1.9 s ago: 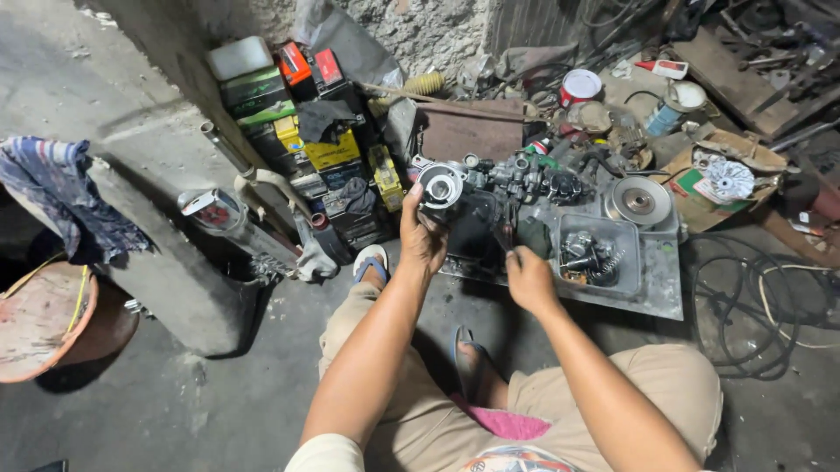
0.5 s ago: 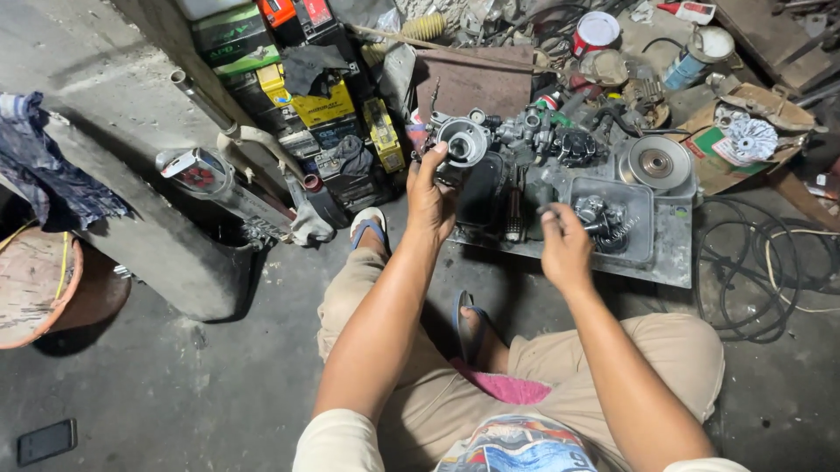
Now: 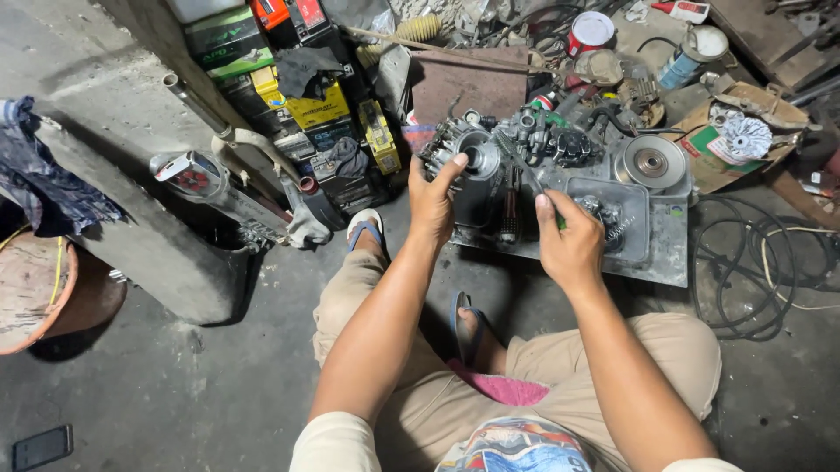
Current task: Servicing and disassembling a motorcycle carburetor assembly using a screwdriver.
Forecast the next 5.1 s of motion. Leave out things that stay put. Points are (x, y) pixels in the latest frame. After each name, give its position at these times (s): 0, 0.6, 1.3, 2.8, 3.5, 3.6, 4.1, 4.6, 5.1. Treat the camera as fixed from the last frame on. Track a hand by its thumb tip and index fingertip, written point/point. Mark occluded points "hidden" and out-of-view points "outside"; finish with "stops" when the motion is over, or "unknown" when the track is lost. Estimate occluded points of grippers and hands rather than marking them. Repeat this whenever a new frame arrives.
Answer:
toothbrush with green grip: (533, 186) (520, 181) (521, 191) (529, 178) (554, 182) (551, 177) (520, 187) (560, 188) (552, 176)
left hand: (460, 159)/(438, 152) (460, 159)/(437, 157) (457, 149)/(443, 150) (470, 156)/(447, 150) (459, 147)/(446, 146) (463, 149)/(447, 147) (453, 154)/(435, 155) (456, 140)/(444, 140) (458, 150)/(440, 146)
right hand: (543, 199)/(542, 194) (531, 191)/(531, 187) (541, 204)/(539, 202) (547, 194)/(544, 190) (565, 196)/(565, 192) (564, 192)/(558, 189) (540, 200)/(537, 198) (575, 203)/(577, 199) (560, 188)/(563, 186)

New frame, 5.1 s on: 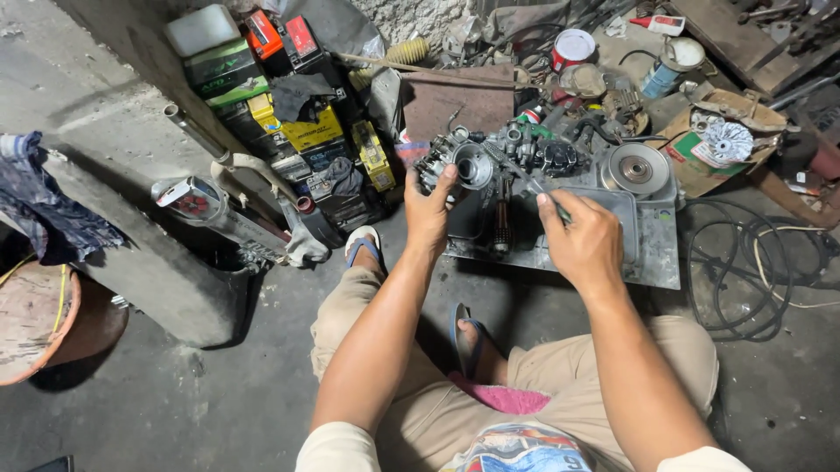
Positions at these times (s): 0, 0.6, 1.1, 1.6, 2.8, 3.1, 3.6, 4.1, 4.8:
toothbrush with green grip: (535, 187) (508, 206) (539, 190) (503, 194) (508, 205) (538, 199) (513, 183) (530, 204) (539, 189)
left hand: (446, 167)/(428, 163) (437, 167)/(431, 163) (433, 155)/(435, 156) (436, 166)/(432, 167) (429, 170)/(427, 172) (431, 158)/(432, 160) (442, 169)/(433, 168) (436, 163)/(433, 163) (437, 163)/(435, 161)
right hand: (544, 198)/(546, 197) (527, 215)/(525, 213) (551, 204)/(553, 201) (523, 208)/(523, 205) (531, 217)/(533, 213) (554, 214)/(559, 208) (529, 196)/(530, 195) (549, 219)/(553, 211) (554, 203)/(561, 198)

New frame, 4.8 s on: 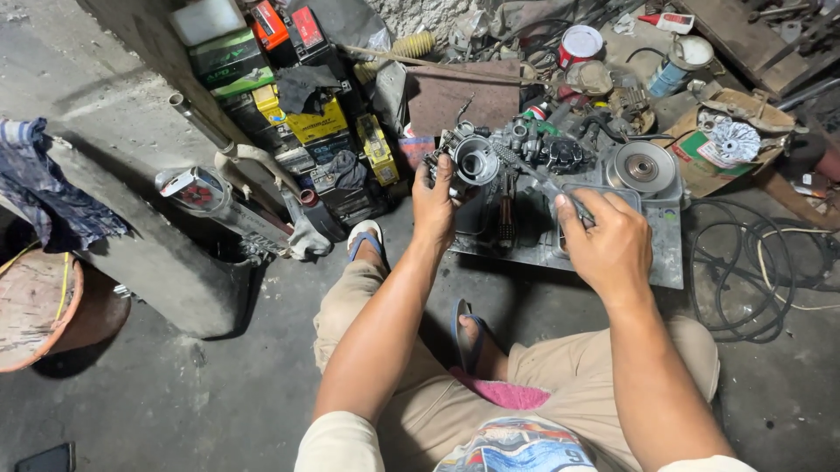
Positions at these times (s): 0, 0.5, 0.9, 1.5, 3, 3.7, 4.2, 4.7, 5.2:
silver metal carburetor body: (465, 160) (468, 162) (461, 161) (449, 156) (433, 161) (437, 157) (431, 154) stops
toothbrush with green grip: (546, 185) (533, 196) (528, 194) (544, 209) (487, 199) (475, 198) (491, 164) (484, 238) (495, 226)
left hand: (443, 157)/(441, 156) (446, 162)/(435, 163) (442, 162)/(429, 165) (435, 147)/(439, 155) (401, 151)/(452, 158) (423, 150)/(442, 164) (400, 146)/(444, 153) (390, 153)/(448, 154) (387, 151)/(447, 153)
right hand: (561, 200)/(568, 195) (551, 213)/(561, 207) (547, 209)/(554, 200) (551, 215)/(551, 210) (501, 217)/(497, 217) (480, 221)/(475, 223) (496, 197)/(487, 191) (493, 247)/(497, 242) (501, 233)/(503, 240)

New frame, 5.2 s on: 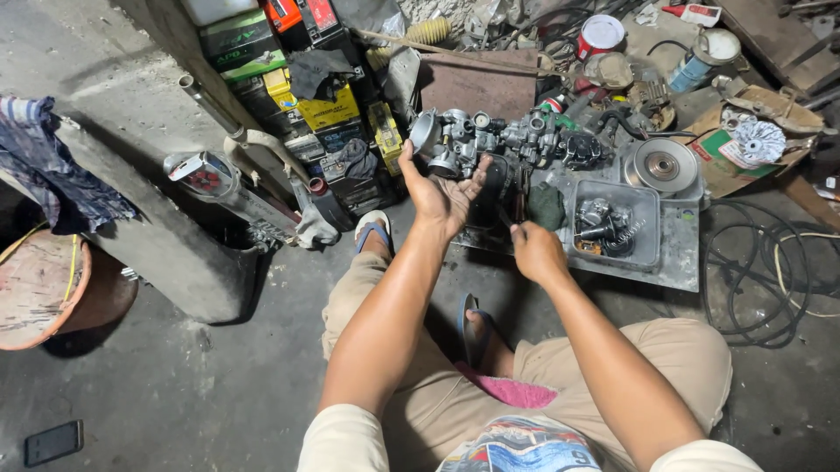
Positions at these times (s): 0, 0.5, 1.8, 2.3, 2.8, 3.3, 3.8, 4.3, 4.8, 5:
silver metal carburetor body: (445, 144) (445, 141) (432, 138) (432, 136) (429, 140) (425, 139) (427, 140) (438, 132) (458, 131) (464, 134)
toothbrush with green grip: (508, 220) (518, 192) (500, 193) (498, 195) (481, 195) (483, 194) (481, 192) (534, 187) (495, 228) (522, 226)
left hand: (403, 140)/(463, 144) (409, 136)/(461, 142) (382, 139)/(445, 147) (387, 134)/(457, 140) (394, 138)/(452, 139) (388, 139)/(449, 136) (394, 138)/(452, 137) (393, 134)/(470, 136) (458, 130)/(451, 141) (487, 144)/(436, 139)
right hand: (513, 228)/(515, 234) (538, 207)/(531, 202) (517, 221)/(507, 212) (514, 218)/(507, 210) (496, 220)/(486, 208) (498, 222)/(490, 203) (498, 221)/(489, 209) (540, 205)/(539, 185) (504, 240)/(506, 235) (528, 231)/(523, 232)

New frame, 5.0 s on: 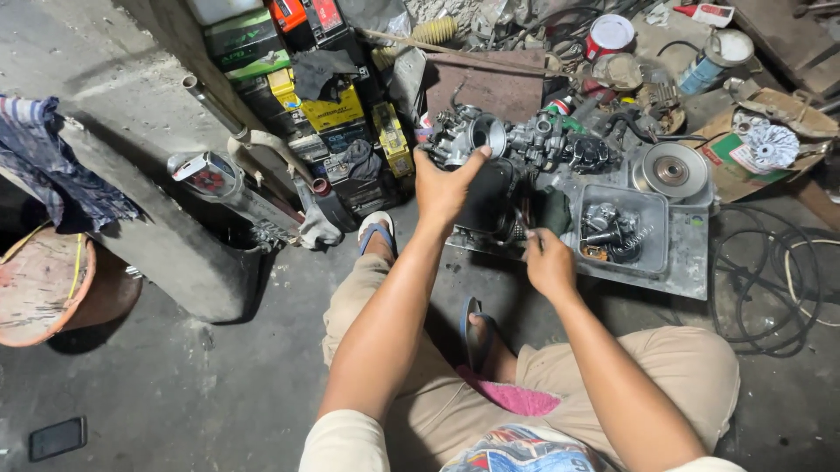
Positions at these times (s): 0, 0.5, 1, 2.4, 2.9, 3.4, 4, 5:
silver metal carburetor body: (469, 138) (469, 148) (487, 164) (495, 161) (498, 160) (506, 162) stops
toothbrush with green grip: (526, 229) (574, 181) (541, 181) (564, 169) (566, 174) (577, 180) (585, 173) (575, 169)
left hand: (492, 148)/(440, 142) (496, 166)/(442, 144) (511, 200)/(463, 160) (511, 204)/(465, 137) (514, 208)/(488, 141) (515, 213)/(497, 145) (519, 210)/(497, 141) (509, 207)/(492, 138)
right hand: (532, 235)/(528, 236) (589, 214)/(591, 202) (562, 191)/(561, 177) (591, 182)/(584, 171) (591, 190)/(589, 178) (602, 193)/(601, 182) (607, 184)/(603, 176) (595, 185)/(588, 176)

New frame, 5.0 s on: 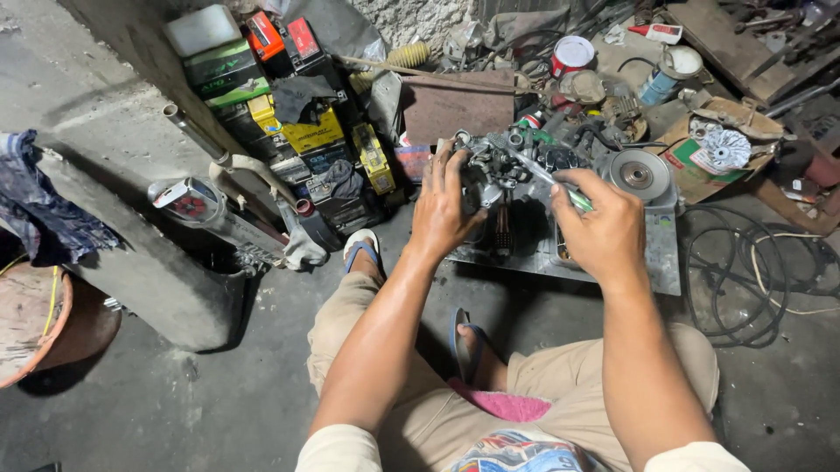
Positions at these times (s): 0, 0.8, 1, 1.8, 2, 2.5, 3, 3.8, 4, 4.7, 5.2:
toothbrush with green grip: (543, 176) (562, 188) (558, 184) (567, 175) (570, 181) (564, 179) (570, 181) (569, 183) (584, 182) (597, 154) (590, 138)
left hand: (487, 216)/(466, 151) (494, 210)/(477, 154) (493, 210)/(476, 153) (494, 210)/(478, 153) (493, 211)/(474, 154) (493, 212)/(475, 156) (502, 214)/(466, 155) (505, 221)/(470, 160) (500, 216)/(464, 159) (494, 217)/(466, 159) (491, 216)/(464, 156)
right hand: (563, 189)/(556, 182) (586, 200)/(576, 193) (582, 198)/(574, 192) (594, 191)/(585, 185) (592, 194)/(591, 184) (586, 191)/(584, 181) (590, 190)/(589, 182) (585, 195)/(586, 184) (604, 193)/(602, 186) (620, 186)/(613, 176) (566, 164)/(564, 166)

